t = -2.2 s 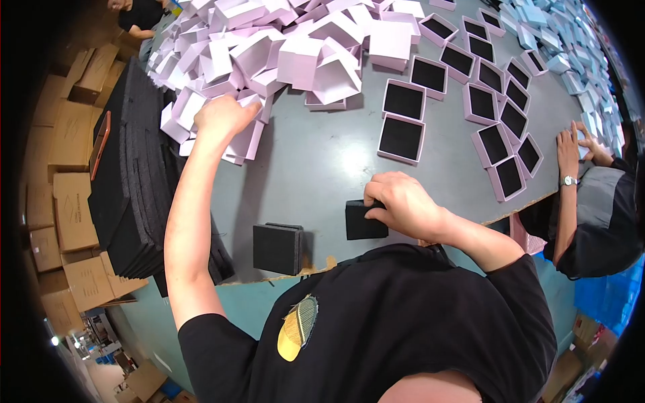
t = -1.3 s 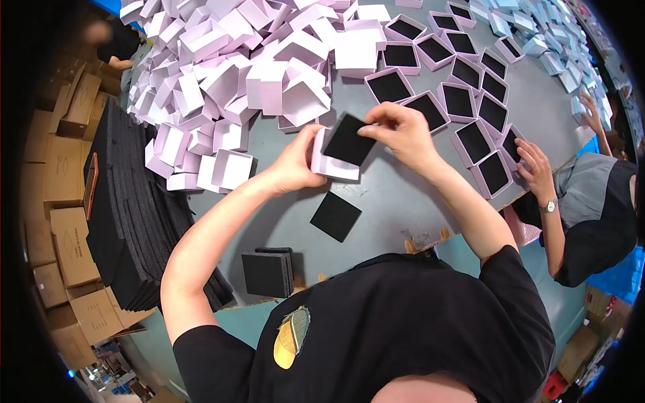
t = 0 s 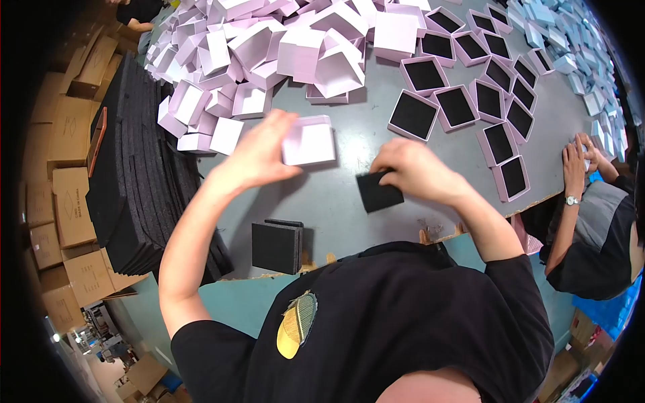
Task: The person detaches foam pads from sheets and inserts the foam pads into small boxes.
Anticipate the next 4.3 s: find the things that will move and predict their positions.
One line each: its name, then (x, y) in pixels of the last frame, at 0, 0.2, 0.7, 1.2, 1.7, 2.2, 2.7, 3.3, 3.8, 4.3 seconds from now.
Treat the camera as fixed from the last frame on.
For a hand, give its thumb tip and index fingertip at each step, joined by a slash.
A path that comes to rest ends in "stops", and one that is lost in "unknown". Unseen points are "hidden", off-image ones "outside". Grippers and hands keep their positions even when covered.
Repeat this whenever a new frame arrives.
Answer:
pink box: (308, 141) (356, 160) (363, 154) (476, 131) stops
black foam pad: (379, 190) (377, 137) (360, 154) (476, 131) stops
small stack of black foam pads: (276, 247) (276, 247) (276, 247) (276, 247) (276, 247) (276, 247) (291, 246) (371, 239) (368, 224) (368, 224)
pink box: (226, 136) (226, 136) (226, 136) (231, 131) (294, 158) (322, 153) (390, 123) (413, 85) stops
black foam pad: hidden hidden hidden (273, 246) (314, 134) (323, 152) (391, 121) (413, 85) stops
pink box: hidden hidden hidden hidden hidden hidden hidden hidden (340, 75) (356, 170)
black foam pad: hidden hidden hidden hidden hidden hidden hidden (373, 238) (382, 169) (400, 138)
pink box: hidden hidden hidden hidden hidden hidden hidden hidden (369, 102) (351, 117)
left hand: (290, 166)/(296, 113) (342, 180)/(344, 106) (346, 176)/(351, 112) (250, 138)/(227, 125) (294, 176)/(286, 125) (316, 178)/(303, 128) (269, 239)/(270, 223) (342, 99)/(343, 45) (351, 109)/(326, 42) (345, 190)/(353, 134)
right hand: (383, 180)/(375, 168) (393, 133)/(389, 121) (370, 149)/(372, 147) (285, 239)/(284, 219) (324, 133)/(323, 126) (330, 150)/(335, 149) (392, 138)/(384, 124) (382, 241)/(381, 229) (388, 152)/(381, 147) (413, 128)/(413, 116)

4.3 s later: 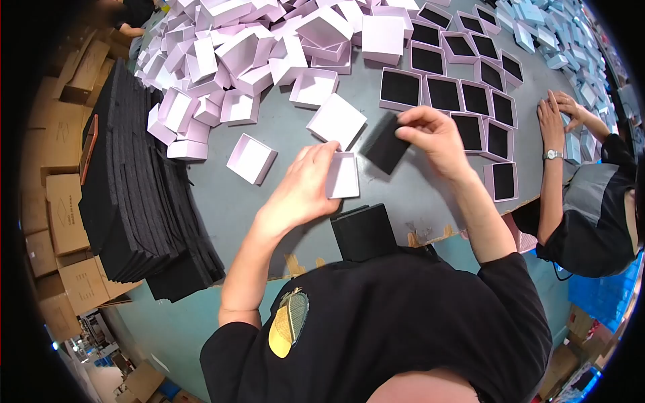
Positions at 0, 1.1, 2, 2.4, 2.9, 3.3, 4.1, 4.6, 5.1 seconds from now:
pink box: (342, 175) (442, 110) stops
black foam pad: (385, 142) (442, 110) stops
pink box: (337, 122) (353, 112) (341, 162) (419, 123) stops
black foam pad: hidden hidden (342, 162) (419, 123) stops
pink box: (251, 158) (251, 158) (251, 158) (254, 157) (320, 171) (356, 151) (395, 130) stops
black foam pad: hidden hidden hidden hidden (307, 166) (354, 152) (395, 130) stops
pink box: (313, 88) (313, 88) (313, 88) (313, 88) (313, 88) (313, 88) (316, 163) (362, 90) (362, 90)
black foam pad: hidden hidden hidden hidden hidden hidden (303, 146) (362, 90) (362, 90)
pink box: (240, 107) (240, 107) (240, 107) (240, 107) (240, 107) (240, 107) (240, 107) (237, 108) (290, 169)
left hand: (332, 196)/(338, 139) (338, 129)/(361, 100) (348, 183)/(330, 139) (287, 171)/(249, 137) (321, 192)/(283, 136) (340, 169)/(323, 114) (305, 181)/(271, 121) (262, 125)/(240, 110) (303, 190)/(273, 148)
right hand: (398, 131)/(399, 120) (402, 184)/(396, 165) (352, 146)/(356, 146) (358, 197)/(352, 185) (320, 148)/(318, 142) (360, 140)/(360, 134) (314, 127)/(314, 121) (349, 156)/(333, 147) (329, 190)/(325, 181)

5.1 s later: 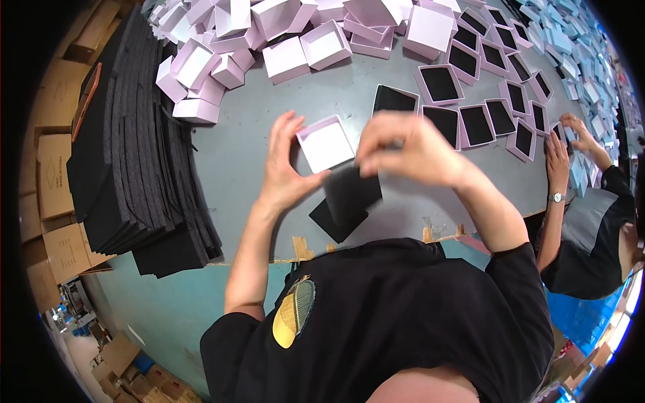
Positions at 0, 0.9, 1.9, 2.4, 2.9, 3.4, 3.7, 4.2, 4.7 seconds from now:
pink box: (326, 144) (475, 130) stops
black foam pad: (353, 191) (475, 130) stops
pink box: (286, 60) (295, 68) (440, 119) stops
black foam pad: hidden (341, 219) (440, 119) stops
pink box: (326, 45) (326, 45) (326, 45) (310, 158) (342, 150) (400, 109) stops
black foam pad: hidden hidden (322, 212) (320, 133) (346, 148) (400, 109) stops
thick bunch of black foam pads: hidden hidden hidden hidden hidden hidden (120, 201) (169, 198) (142, 220)
left hand: (326, 170)/(302, 120) (300, 84)/(287, 49) (325, 79)/(309, 56) (312, 174)/(290, 119) (342, 169)/(322, 126) (75, 209)/(59, 189) (100, 178)/(87, 158) (104, 176)/(87, 158) (100, 180)/(85, 162)
right hand: (367, 174)/(364, 163) (352, 216)/(348, 204) (344, 194)/(340, 187) (340, 131)/(339, 122) (341, 176)/(321, 142) (177, 229)/(127, 218) (157, 242)/(124, 226) (180, 222)/(179, 217) (158, 233)/(151, 232)

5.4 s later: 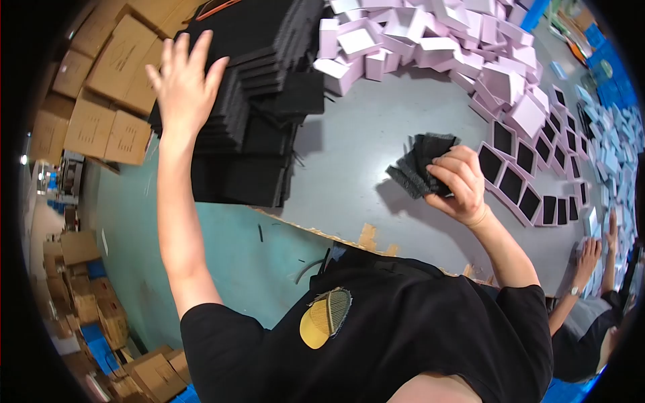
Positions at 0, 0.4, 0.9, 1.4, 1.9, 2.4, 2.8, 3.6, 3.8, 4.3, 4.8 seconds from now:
thick bunch of black foam pads: (425, 164) (463, 160) (485, 161) (478, 172) (451, 217) (445, 232) (449, 230) (446, 227) (441, 225) (445, 230) (445, 230)
black foam pad: hidden hidden hidden hidden hidden hidden hidden hidden hidden (463, 228) (491, 194)
left hand: (215, 60)/(209, 31) (453, 203)/(429, 126) (461, 192)/(451, 189) (372, 246)/(355, 241) (444, 197)/(437, 170) (465, 204)/(464, 213) (474, 215)/(475, 220) (471, 207)/(474, 216) (460, 196)/(464, 207) (456, 198)/(475, 182) (462, 207)/(471, 180)
right hand: (428, 193)/(432, 167) (477, 162)/(464, 156) (485, 165)/(484, 159) (480, 175)/(484, 166) (451, 252)/(459, 228) (471, 161)/(480, 138) (534, 166)/(537, 156) (495, 86)/(504, 93) (511, 124)/(514, 116) (473, 225)/(478, 215) (502, 193)/(505, 187)

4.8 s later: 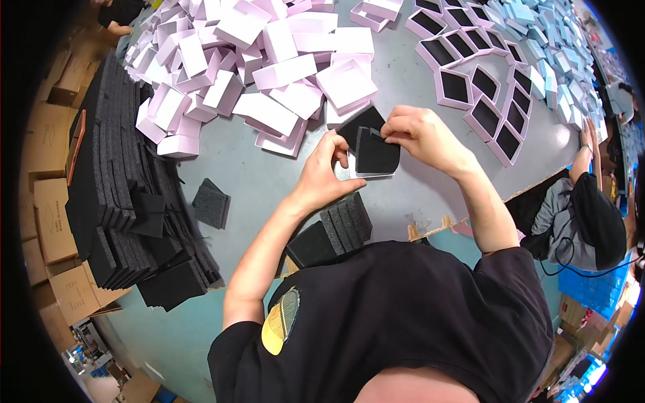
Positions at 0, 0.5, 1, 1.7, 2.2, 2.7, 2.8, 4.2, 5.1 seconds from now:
pink box: (373, 163) (372, 154) (406, 143) (406, 168) (405, 150) (439, 129) stops
black foam pad: (377, 151) (376, 106) (366, 152) (411, 156) (405, 149) (439, 129) stops
black foam pad: (359, 125) (359, 125) (359, 125) (359, 125) (359, 125) (333, 163) (340, 167) (437, 133) (437, 133)
pink box: hidden hidden hidden hidden (267, 105) (271, 102) (267, 103) (437, 133) (437, 133)
pink box: hidden hidden hidden hidden hidden hidden hidden (259, 120) (335, 171)
black foam pad: hidden hidden hidden hidden hidden hidden hidden (353, 228) (361, 169)
left hand: (359, 180)/(347, 149) (363, 181)/(343, 112) (355, 178)/(353, 122) (390, 191)/(389, 114) (381, 175)/(379, 128) (283, 129)/(247, 80) (276, 132)/(241, 82) (273, 146)/(225, 120) (334, 193)/(319, 132)
right hand: (391, 139)/(390, 132) (398, 107)/(400, 100) (387, 140)/(386, 132) (415, 146)/(414, 138) (403, 158)/(403, 149) (344, 160)/(337, 146) (347, 161)/(340, 147) (363, 214)/(359, 206) (358, 157)/(357, 146)

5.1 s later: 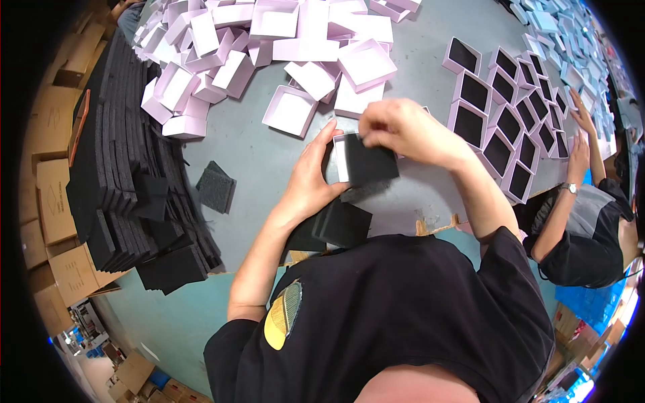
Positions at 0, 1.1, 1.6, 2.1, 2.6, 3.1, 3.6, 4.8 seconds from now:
pink box: (345, 159) (364, 149) (400, 132) (410, 129) (410, 129) (410, 129) hidden hidden
black foam pad: (371, 159) (364, 151) (399, 134) (410, 129) (410, 129) (410, 129) hidden hidden
pink box: (290, 111) (290, 111) (291, 114) (312, 146) (367, 154) (402, 158) (480, 121) (483, 123)
black foam pad: (371, 188) (371, 188) (371, 188) (389, 195) (365, 152) (397, 158) (479, 121) (483, 123)
pink box: (366, 63) (366, 63) (366, 63) (366, 63) (366, 63) (366, 63) (366, 63) (392, 159)
black foam pad: hidden hidden hidden hidden hidden (349, 219) (349, 219) (393, 159)
left hand: (344, 182)/(333, 119) (355, 177)/(345, 114) (298, 141)/(281, 110) (302, 168)/(291, 123) (353, 181)/(354, 115) (376, 184)/(400, 124) (438, 122)/(458, 96) (387, 188)/(389, 115)
right hand: (373, 148)/(372, 137) (368, 142)/(370, 137) (411, 142)/(392, 131) (396, 190)/(396, 175) (378, 177)/(370, 166) (498, 189)/(542, 168) (493, 134)/(507, 111) (400, 150)/(399, 147)

